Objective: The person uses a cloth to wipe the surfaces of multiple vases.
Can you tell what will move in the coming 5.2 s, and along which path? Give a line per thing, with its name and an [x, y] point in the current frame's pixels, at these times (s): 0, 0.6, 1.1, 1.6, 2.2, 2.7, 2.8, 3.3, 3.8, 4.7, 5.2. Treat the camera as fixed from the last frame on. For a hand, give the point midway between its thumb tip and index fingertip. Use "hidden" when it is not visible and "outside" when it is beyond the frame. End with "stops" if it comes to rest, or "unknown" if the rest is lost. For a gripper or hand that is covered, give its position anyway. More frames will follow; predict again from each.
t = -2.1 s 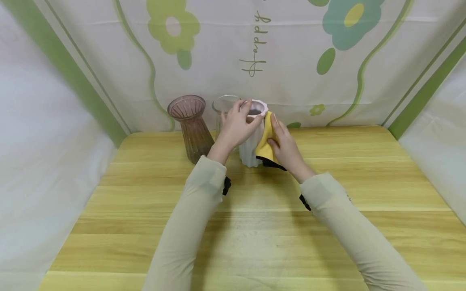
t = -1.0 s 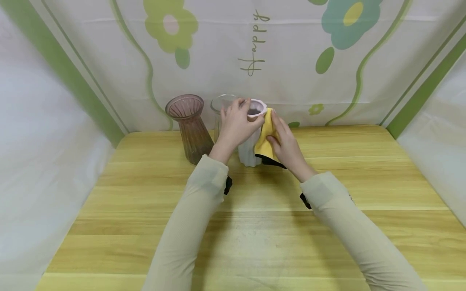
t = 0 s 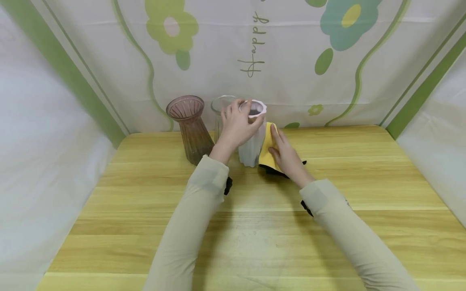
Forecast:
yellow cloth with black backing: [268, 151] [266, 142] [269, 157] [268, 146] [265, 146] [269, 157] [269, 155] [268, 139] [266, 146] [274, 152] [277, 150]
right hand: [271, 135] [270, 127] [271, 142] [272, 130] [271, 129] [272, 142] [272, 140] [272, 123] [271, 131] [278, 137] [283, 135]

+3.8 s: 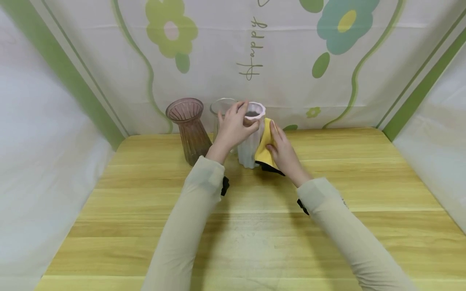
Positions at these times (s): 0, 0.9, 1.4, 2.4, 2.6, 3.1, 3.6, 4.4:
yellow cloth with black backing: [264, 148] [272, 153] [275, 151] [278, 151] [280, 151] [282, 150] [283, 150] [286, 148]
pale pink ceramic vase: [250, 139] [251, 138] [252, 138] [258, 135] [260, 134] [261, 133] [264, 131] [269, 129]
left hand: [254, 110] [248, 112] [249, 111] [255, 109] [258, 108] [259, 110] [263, 107] [268, 105]
right hand: [269, 133] [276, 139] [281, 137] [281, 138] [283, 137] [285, 137] [286, 137] [290, 135]

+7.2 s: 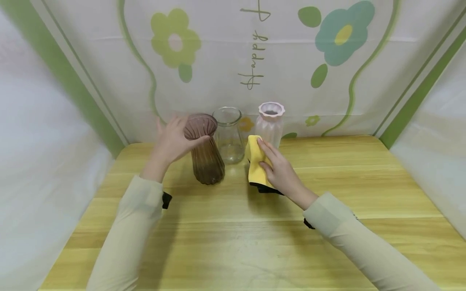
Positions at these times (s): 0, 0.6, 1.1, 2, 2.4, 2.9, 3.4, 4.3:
yellow cloth with black backing: [257, 164] [253, 160] [251, 159] [250, 161] [247, 165] [250, 173] [250, 173] [259, 174]
brown ribbed glass vase: [205, 150] [218, 155] [227, 156] [238, 155] stops
left hand: [198, 122] [214, 129] [222, 132] [237, 131] stops
right hand: [259, 151] [256, 147] [254, 147] [257, 145] [252, 150] [254, 164] stops

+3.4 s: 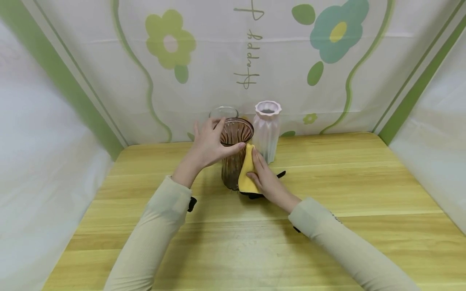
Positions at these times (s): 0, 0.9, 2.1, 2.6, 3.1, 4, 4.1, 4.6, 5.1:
yellow cloth with black backing: [248, 172] [256, 173] [250, 166] [256, 173] [249, 167] [253, 173] [252, 169] [248, 166] [259, 178]
right hand: [250, 161] [254, 161] [252, 152] [255, 160] [250, 153] [253, 161] [253, 156] [248, 153] [256, 169]

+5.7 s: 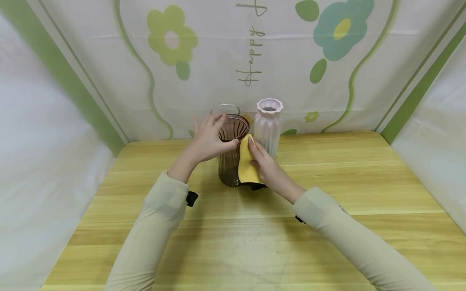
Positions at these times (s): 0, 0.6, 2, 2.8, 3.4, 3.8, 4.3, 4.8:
yellow cloth with black backing: [248, 162] [257, 175] [255, 176] [248, 164] [254, 176] [247, 160] [251, 169] [254, 174]
right hand: [250, 150] [253, 166] [253, 166] [248, 155] [255, 168] [250, 149] [250, 159] [254, 164]

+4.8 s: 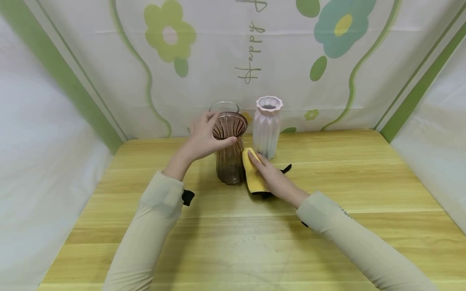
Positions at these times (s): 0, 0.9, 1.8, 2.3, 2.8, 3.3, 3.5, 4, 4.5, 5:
yellow cloth with black backing: [253, 173] [253, 170] [248, 157] [256, 174] [251, 164] [249, 165] [252, 171] [256, 174] [247, 161] [258, 175]
right hand: [254, 162] [252, 158] [251, 144] [253, 162] [250, 152] [248, 153] [250, 160] [252, 162] [248, 148] [255, 166]

